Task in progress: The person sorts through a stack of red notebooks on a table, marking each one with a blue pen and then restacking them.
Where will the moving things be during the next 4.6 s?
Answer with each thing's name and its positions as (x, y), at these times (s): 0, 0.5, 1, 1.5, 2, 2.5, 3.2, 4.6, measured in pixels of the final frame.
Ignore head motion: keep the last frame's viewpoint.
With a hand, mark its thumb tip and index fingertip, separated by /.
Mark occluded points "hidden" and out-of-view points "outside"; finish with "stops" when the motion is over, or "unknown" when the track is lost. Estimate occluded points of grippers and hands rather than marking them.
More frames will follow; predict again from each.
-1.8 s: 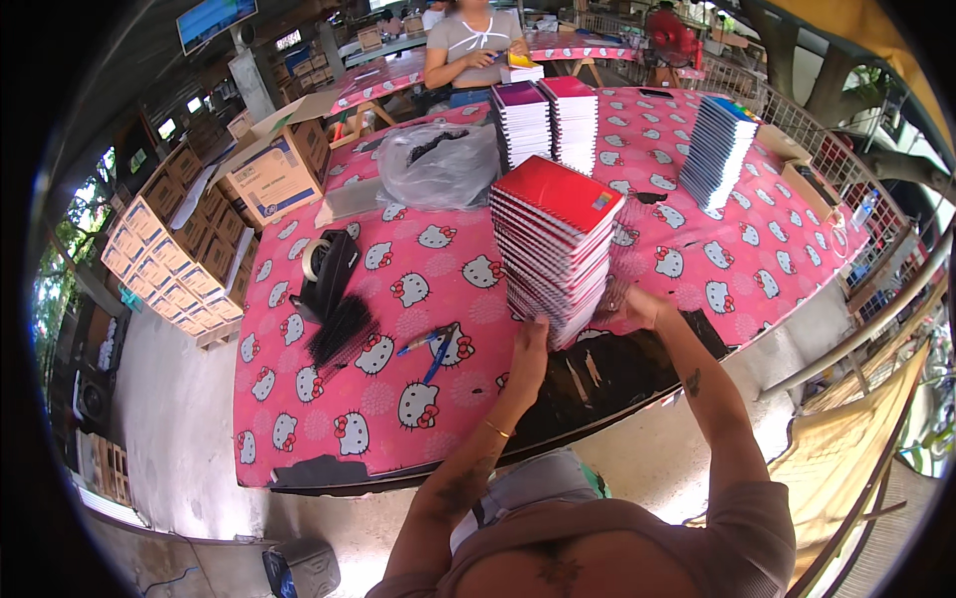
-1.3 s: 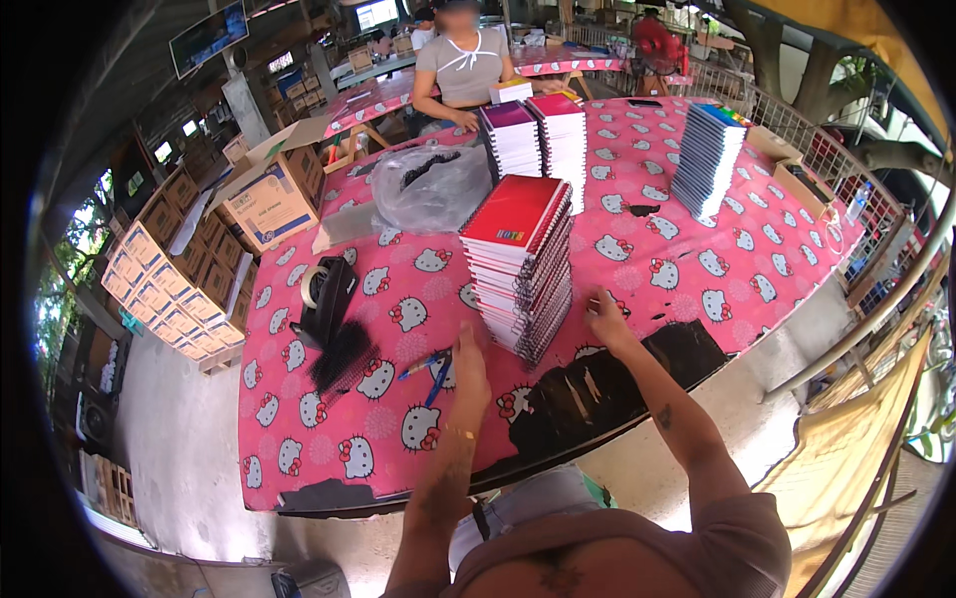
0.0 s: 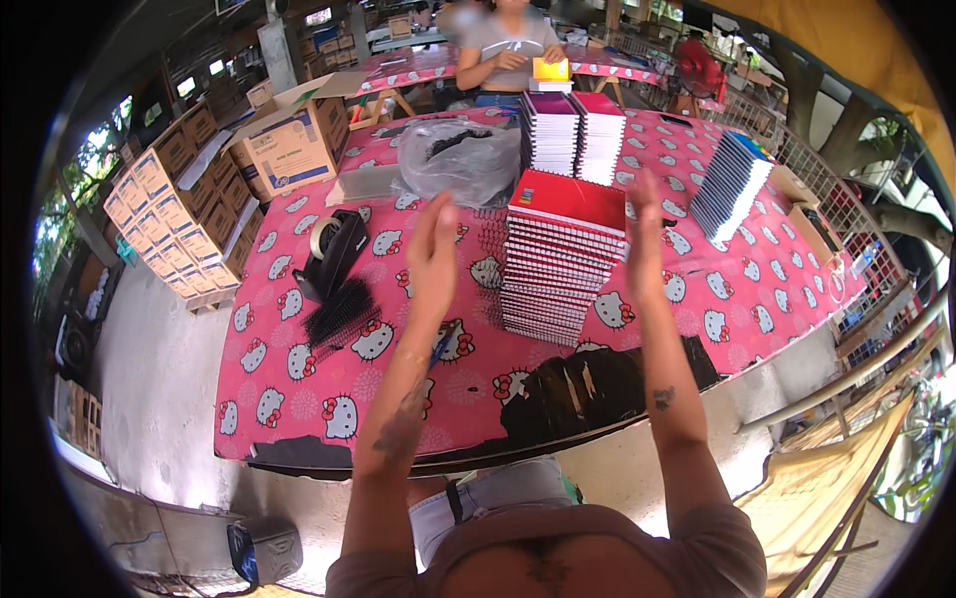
blue-handled cutting pliers: (444, 345) (428, 309) (518, 265) (529, 276) (522, 268) (519, 267) (525, 271) (512, 282)
left hand: (457, 223)/(453, 210) (421, 303)/(428, 288) (510, 255)/(529, 256) (522, 261)/(541, 269) (506, 254)/(529, 260) (508, 251)/(528, 262) (511, 256)/(529, 266) (509, 269)/(522, 277)
right hand: (643, 205)/(640, 171) (493, 234)/(472, 215) (485, 210)/(476, 205) (486, 208)/(480, 199) (491, 220)/(482, 207) (492, 221)/(487, 210) (494, 228)/(480, 220) (487, 242)/(498, 224)

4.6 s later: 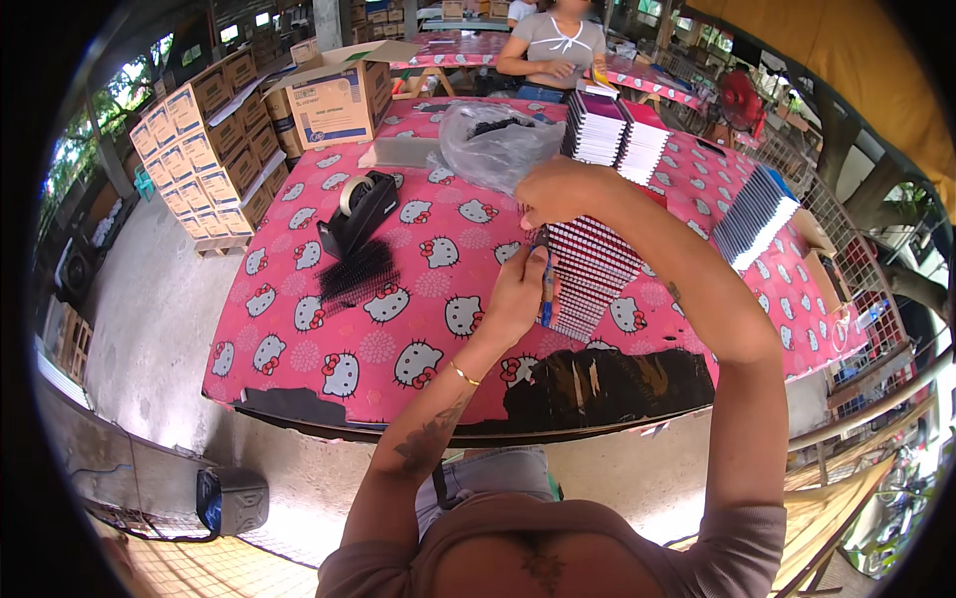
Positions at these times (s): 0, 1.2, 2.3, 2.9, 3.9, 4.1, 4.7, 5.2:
blue-handled cutting pliers: (544, 266) (544, 286) (538, 288) (539, 295) (539, 305) (539, 306) (538, 312) (534, 316)
left hand: (545, 252)/(554, 264) (544, 276)/(552, 284) (540, 273)/(548, 285) (539, 277)/(546, 285) (535, 290)/(542, 298) (537, 287)/(543, 296) (539, 294)/(544, 299) (535, 298)/(541, 303)
right hand: (527, 224)/(539, 210) (527, 237)/(531, 225) (532, 242)/(529, 241) (531, 253)/(528, 245) (524, 261)/(522, 253) (525, 256)/(523, 252) (523, 265)/(519, 260) (516, 264)/(514, 262)

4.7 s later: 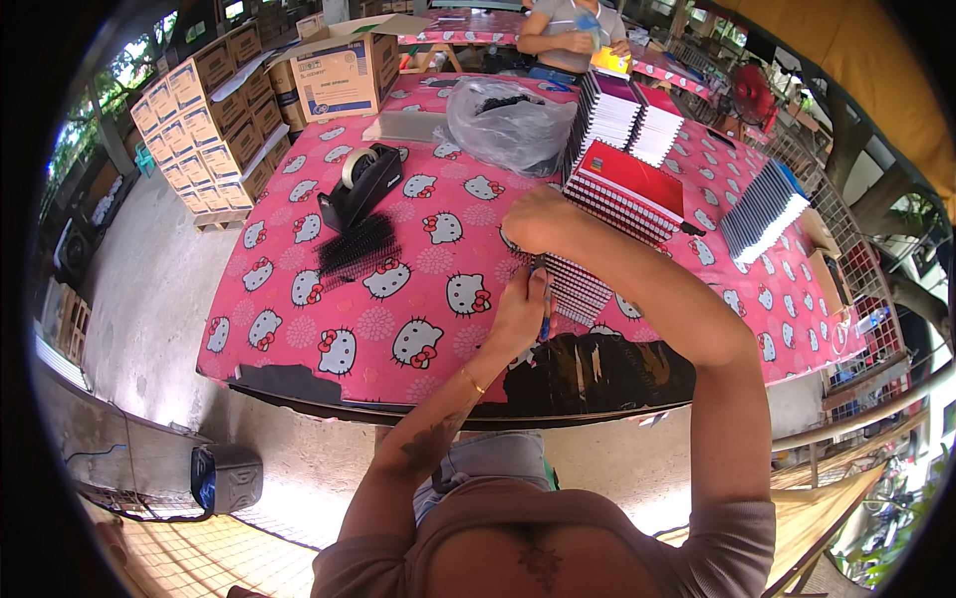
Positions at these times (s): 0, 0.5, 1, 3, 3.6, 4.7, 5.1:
blue-handled cutting pliers: (542, 293) (538, 297) (535, 300) (533, 308) (531, 312) (529, 316) (531, 320)
left hand: (544, 274)/(549, 280) (540, 279)/(546, 284) (532, 278)/(539, 283) (531, 294)/(538, 304) (528, 296)/(533, 307) stops
right hand: (529, 244)/(525, 239) (521, 242)/(520, 240) (521, 246)/(519, 245) (512, 256)/(506, 252) (518, 265)/(509, 263) (515, 273)/(508, 271) (514, 278)/(507, 275)

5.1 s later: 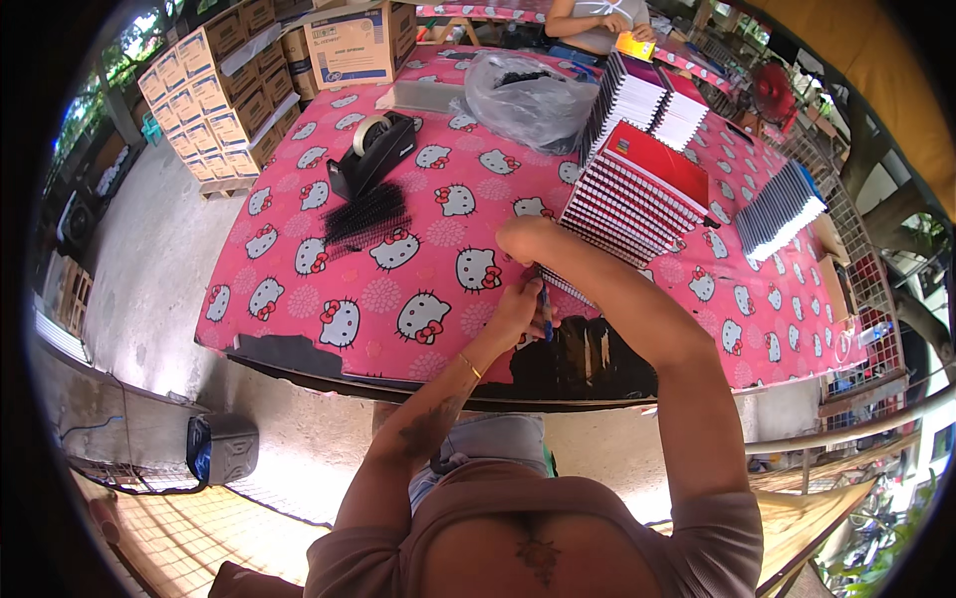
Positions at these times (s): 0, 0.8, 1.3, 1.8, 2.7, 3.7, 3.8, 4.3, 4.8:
blue-handled cutting pliers: (544, 300) (546, 307) (546, 309) (539, 307) (411, 310) (342, 296) (336, 288) (342, 297) (348, 293)
bunch of black spiral offcuts: hidden hidden hidden hidden hidden (418, 336) (434, 316) (500, 84) hidden
left hand: (539, 279)/(546, 293) (539, 288)/(549, 303) (539, 288)/(550, 305) (535, 277)/(545, 294) (408, 297)/(419, 302) (347, 293)/(350, 295) (345, 286)/(348, 290) (357, 295)/(355, 289) (348, 298)/(352, 291)
right hand: (528, 256)/(522, 253) (529, 259)/(522, 255) (528, 264)/(524, 261) (525, 270)/(518, 262) (518, 319)/(509, 305) (407, 336)/(404, 326) (416, 316)/(415, 311) (526, 81)/(511, 88) (447, 204)/(442, 199)

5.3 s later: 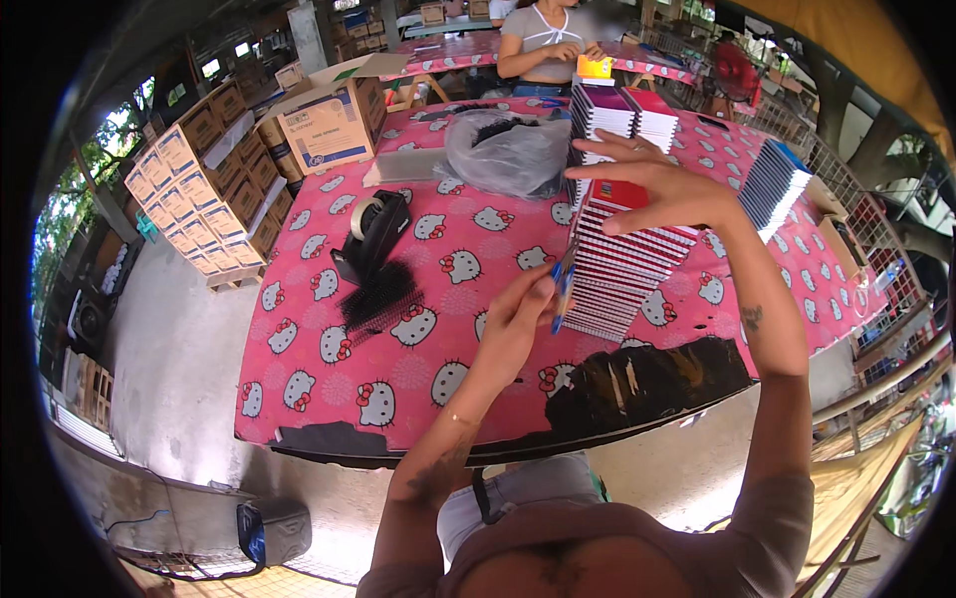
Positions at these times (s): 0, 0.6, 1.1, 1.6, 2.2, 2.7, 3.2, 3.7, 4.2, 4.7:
blue-handled cutting pliers: (565, 272) (575, 256) (579, 265) (571, 272) (565, 275) (563, 283) (560, 288) (560, 294) (559, 300) (555, 303)
left hand: (539, 281)/(555, 273) (573, 266)/(565, 244) (559, 267)/(570, 270) (550, 272)/(566, 272) (565, 289)/(556, 271) (563, 292)/(552, 270) (560, 294)/(553, 284) (560, 303)/(549, 283) (558, 307)/(550, 289) (554, 312)/(546, 302)
right hand: (611, 222)/(580, 176) (604, 237)/(580, 202) (604, 238)/(583, 204) (612, 246)/(584, 210) stops

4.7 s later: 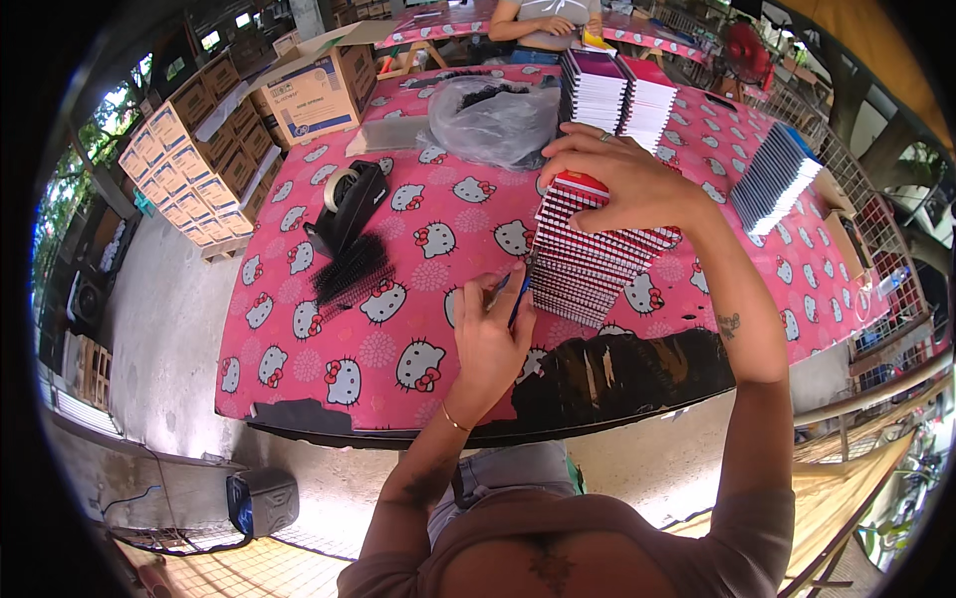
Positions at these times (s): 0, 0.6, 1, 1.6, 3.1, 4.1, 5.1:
blue-handled cutting pliers: (523, 284) (525, 298) (525, 294) (528, 307) (523, 317) stops
left hand: (520, 295)/(514, 283) (515, 297)/(522, 289) (515, 303)/(526, 302) (519, 301)/(519, 291) (505, 306)/(519, 306) (507, 306)/(516, 310) (515, 313)/(511, 310)

